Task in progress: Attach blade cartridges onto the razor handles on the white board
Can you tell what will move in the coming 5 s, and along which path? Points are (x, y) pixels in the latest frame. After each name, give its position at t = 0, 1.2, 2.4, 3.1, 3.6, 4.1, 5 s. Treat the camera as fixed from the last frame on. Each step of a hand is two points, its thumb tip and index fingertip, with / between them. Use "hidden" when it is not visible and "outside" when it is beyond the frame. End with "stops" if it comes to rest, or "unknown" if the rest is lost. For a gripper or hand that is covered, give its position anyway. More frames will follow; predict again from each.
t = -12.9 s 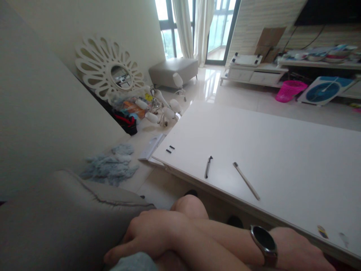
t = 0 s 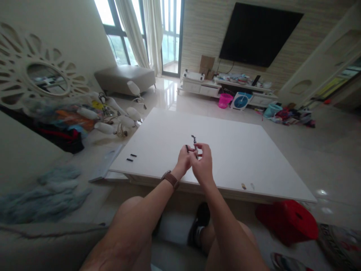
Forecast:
black and silver razor handle: (196, 148) (204, 150) stops
black blade cartridge with green strip: (193, 136) (185, 150) (190, 144) (192, 145) stops
right hand: (192, 154)/(193, 147) (200, 147)/(200, 147) (199, 147)/(198, 148) (200, 149)/(198, 149) (200, 150)/(198, 151) (199, 150)/(197, 151) (200, 150)/(199, 148)

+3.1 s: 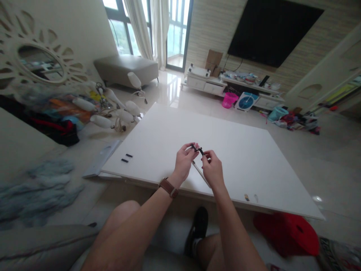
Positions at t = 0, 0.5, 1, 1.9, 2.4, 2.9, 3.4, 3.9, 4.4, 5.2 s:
right hand: (204, 156)/(202, 155) (204, 158)/(201, 157) (203, 157)/(201, 157) (204, 158)/(203, 156) (201, 159)/(201, 158) (202, 159)/(202, 158) (200, 159)/(203, 160) (198, 159)/(202, 161) (197, 160)/(201, 162) (201, 156)/(201, 155)

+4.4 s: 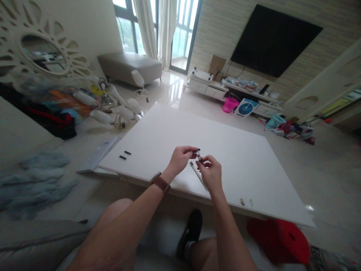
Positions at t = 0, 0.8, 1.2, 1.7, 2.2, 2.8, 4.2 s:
black and silver razor handle: (201, 161) (203, 158) (204, 159) (201, 167) (200, 169) (201, 169) (200, 164)
left hand: (194, 153)/(199, 150) (195, 150)/(197, 147) (201, 152)/(199, 148) (202, 152)/(201, 149) (201, 152)/(202, 151) (201, 152)/(203, 150) (192, 146)/(197, 147)
right hand: (196, 161)/(200, 164) (200, 157)/(200, 157) (202, 156)/(199, 156) (199, 156)/(199, 155) (199, 156)/(198, 156) (199, 157)/(201, 156) (200, 154)/(198, 161)

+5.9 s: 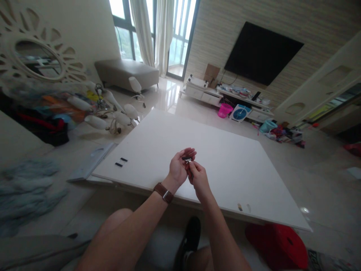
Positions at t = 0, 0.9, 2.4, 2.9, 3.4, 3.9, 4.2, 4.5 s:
black and silver razor handle: (190, 166) (197, 170) (212, 164) (207, 169) (207, 167) (207, 165) (209, 164) (213, 163)
black blade cartridge with green strip: (187, 158) (187, 158) (201, 160) (197, 160) (196, 155) (198, 160) (200, 157) (203, 156)
left hand: (185, 151)/(189, 149) (184, 155)/(184, 148) (199, 159)/(198, 157) (196, 157)/(195, 154) (197, 157)/(193, 151) (201, 163)/(197, 157) (202, 160)/(198, 156) (204, 158)/(199, 154)
right hand: (190, 160)/(189, 170) (196, 160)/(193, 166) (207, 159)/(207, 161) (210, 161)/(205, 163) (209, 159)/(205, 160) (200, 162)/(201, 162) (202, 160)/(203, 162) (204, 159)/(205, 160)

